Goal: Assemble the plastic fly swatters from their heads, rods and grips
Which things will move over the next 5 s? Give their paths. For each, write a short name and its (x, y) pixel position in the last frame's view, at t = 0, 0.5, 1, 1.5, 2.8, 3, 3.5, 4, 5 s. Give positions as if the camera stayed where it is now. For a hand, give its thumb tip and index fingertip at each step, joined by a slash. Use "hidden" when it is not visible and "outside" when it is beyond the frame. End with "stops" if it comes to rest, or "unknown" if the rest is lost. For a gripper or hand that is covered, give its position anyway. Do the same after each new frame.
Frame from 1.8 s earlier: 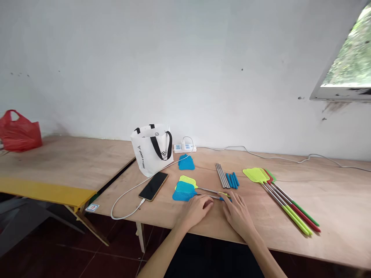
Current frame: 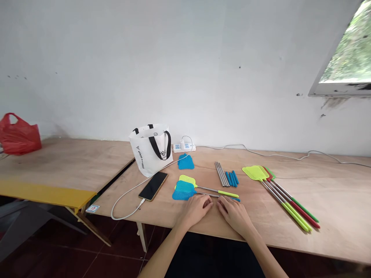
blue and yellow fly swatter pair: (200, 190) (200, 190) (216, 176) (261, 184) (277, 181) stops
metal rod: (224, 174) (224, 174) (224, 174) (224, 174) (224, 174) (224, 174) (219, 171) (215, 170) (213, 171)
metal rod: (222, 175) (222, 175) (222, 175) (222, 175) (222, 175) (222, 175) (217, 171) (213, 171) (211, 171)
right hand: (219, 202)/(219, 205) (220, 201)/(216, 195) (236, 193)/(234, 193) (271, 197)/(273, 195) (273, 195)/(270, 185) (240, 195)/(236, 183) (215, 185)/(215, 175) (211, 180)/(212, 172) (213, 183)/(210, 176)

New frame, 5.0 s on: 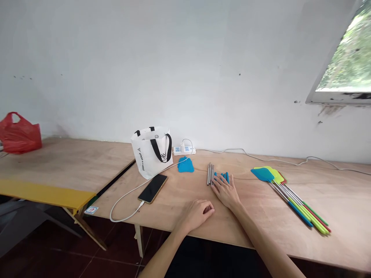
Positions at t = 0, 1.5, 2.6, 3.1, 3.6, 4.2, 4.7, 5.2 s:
metal rod: (213, 175) (200, 201) (196, 201) (197, 200) (196, 202) (197, 202) (197, 203) (203, 206)
metal rod: (211, 175) (200, 203) (197, 203) (199, 204) (196, 208) (197, 205) (198, 206) (204, 209)
blue handle grip: hidden (215, 178) (222, 190) (231, 195) stops
blue handle grip: hidden (221, 177) (228, 196) stops
blue swatter head: (185, 165) (185, 165) (185, 165) (185, 165) (186, 165) (186, 166) (183, 171) (178, 186)
blue swatter head: hidden hidden hidden hidden hidden hidden (180, 173) (172, 187)
left hand: (213, 211)/(213, 214) (207, 203)/(207, 203) (205, 203)/(206, 202) (196, 181)/(191, 175) (195, 171)/(188, 161) (192, 171)/(189, 165) (194, 174)/(191, 169) (188, 186)/(189, 185)
right hand: (212, 186)/(210, 180) (219, 184)/(217, 181) (230, 198)/(221, 193) (227, 204)/(222, 193) (218, 211)/(210, 208) (219, 210)/(211, 206) (218, 209)/(211, 207) (224, 208)/(219, 207)

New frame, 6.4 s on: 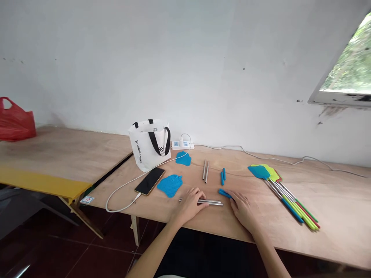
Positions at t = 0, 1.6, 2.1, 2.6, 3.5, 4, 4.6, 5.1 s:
blue and yellow fly swatter pair: (271, 184) (270, 184) (255, 184) stops
bundle of assembled fly swatters: (284, 192) (280, 192) (265, 190) (264, 191) stops
blue handle grip: (227, 194) (229, 195) (229, 195) (229, 195) (229, 196) (228, 196) (220, 200) (217, 205)
blue handle grip: (225, 195) (227, 196) (227, 196) (227, 196) (234, 200) (236, 201) (232, 197) (231, 199)
left hand: (209, 204)/(206, 202) (207, 202)/(206, 201) (207, 201)/(206, 201) (207, 202)/(206, 202) (206, 198)/(206, 200) (205, 197)/(207, 198) (208, 200)/(211, 200) (213, 209)/(210, 204)
right hand: (232, 200)/(224, 192) (284, 207)/(280, 199) (268, 205)/(266, 199) (268, 204)/(273, 195) (229, 198)/(227, 195) (230, 196)/(225, 194) (224, 202)/(215, 198) (227, 196)/(224, 193)

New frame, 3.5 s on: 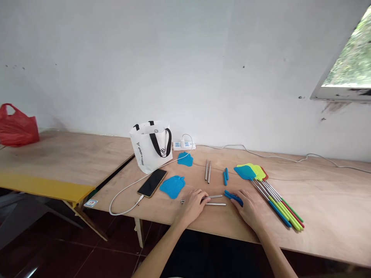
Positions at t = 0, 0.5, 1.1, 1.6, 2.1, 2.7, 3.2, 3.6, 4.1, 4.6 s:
metal rod: (206, 198) (205, 197) (202, 200) (201, 200) (199, 196) (199, 196) (199, 196) (200, 194) (200, 196) (202, 192)
metal rod: (205, 204) (205, 204) (205, 204) (205, 204) (201, 199) (200, 200) (199, 199) (202, 198) (202, 199) (201, 195)
blue handle grip: (232, 196) (232, 196) (224, 200) (221, 205) (218, 196) (217, 196) (218, 197) (216, 195) stops
blue handle grip: (237, 200) (239, 201) (235, 197) (235, 199) (231, 198) (228, 200) (220, 203) (222, 201) (220, 200) (218, 198)
left hand: (209, 198)/(209, 201) (208, 198)/(210, 199) (211, 200)/(214, 200) (216, 210)/(213, 204) (210, 200)/(211, 202) (209, 199)/(210, 201) (212, 202)/(213, 203) (209, 200)/(208, 200) (205, 200)/(213, 199) (198, 201)/(210, 197)
right hand: (232, 198)/(230, 195) (234, 196)/(228, 194) (227, 202)/(218, 198) (231, 196)/(227, 193) (231, 198)/(227, 198) (229, 200)/(224, 200) (220, 204)/(214, 202) (222, 201)/(216, 200) (223, 200)/(220, 199) (225, 201)/(217, 196)

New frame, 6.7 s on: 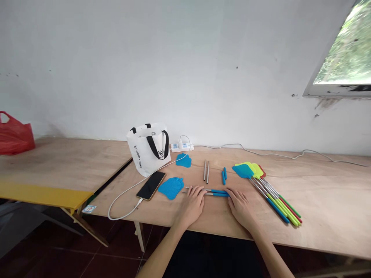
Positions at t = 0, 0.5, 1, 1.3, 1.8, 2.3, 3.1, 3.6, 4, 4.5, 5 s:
metal rod: (203, 194) (204, 194) (204, 194) (204, 193) (204, 194) (202, 196) (216, 182) (222, 193) (225, 197) (224, 200) (227, 203)
blue handle grip: (221, 195) (221, 195) (222, 195) (222, 196) (222, 196) (221, 200) (231, 195) (248, 208) (253, 210) (252, 210) (257, 214)
blue swatter head: (172, 188) (172, 188) (172, 188) (172, 188) (172, 188) (175, 185) (180, 179) (185, 183) (187, 184) (191, 187) (193, 189)
left hand: (202, 198)/(209, 194) (202, 197)/(209, 193) (202, 198)/(209, 193) (203, 198)/(209, 193) (203, 198)/(210, 193) (174, 186)/(172, 178) (179, 178)/(173, 171) (183, 175)/(182, 179) (185, 176)/(184, 179) (191, 179)/(188, 183) (195, 182)/(190, 187)
right hand: (230, 198)/(224, 190) (230, 198)/(224, 190) (229, 198)/(226, 195) (229, 197)/(226, 196) (225, 199)/(226, 197) (218, 204)/(216, 199) (227, 195)/(222, 189) (223, 196)/(218, 188) (222, 199)/(216, 190) (221, 200)/(213, 193) (220, 201)/(213, 196)

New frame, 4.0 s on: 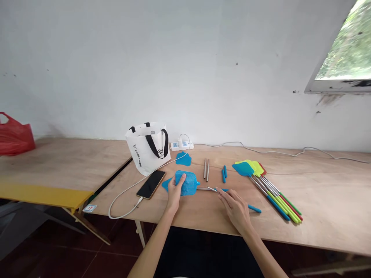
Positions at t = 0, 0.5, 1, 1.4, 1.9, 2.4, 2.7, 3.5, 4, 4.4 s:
metal rod: (225, 195) (224, 198) (227, 201) (231, 201) (226, 205) (220, 202) (219, 201) (221, 201) (212, 200) (212, 200)
blue handle grip: (223, 190) (223, 190) (223, 190) (223, 190) (223, 190) (223, 190) (223, 190) (223, 190) (225, 192) (234, 192)
blue handle grip: (253, 208) (252, 209) (257, 212) (260, 211) (254, 212) (245, 204) (244, 201) (244, 200) (239, 201) (239, 201)
blue swatter head: (187, 183) (191, 186) (193, 188) (198, 190) (193, 194) (188, 202) (189, 204) (189, 204) (180, 200) (180, 200)
blue swatter head: (168, 185) (168, 185) (168, 185) (168, 185) (168, 185) (176, 184) (176, 187) (170, 190) (171, 178) (166, 177)
left hand: (185, 175)/(183, 178) (191, 177)/(188, 182) (195, 180)/(190, 186) (201, 186)/(198, 184) (190, 177)/(190, 186) (174, 192)/(175, 181) (175, 194)/(174, 180) (170, 194)/(168, 181) (175, 173)/(174, 175) (172, 169)/(173, 171)
right hand: (222, 197)/(216, 188) (221, 198)/(213, 191) (220, 199)/(213, 194) (224, 199)/(216, 197) (218, 201)/(211, 198) (220, 207)/(206, 199) (219, 206)/(206, 200) (220, 204)/(207, 199) (213, 198)/(202, 190) (216, 184)/(214, 188)

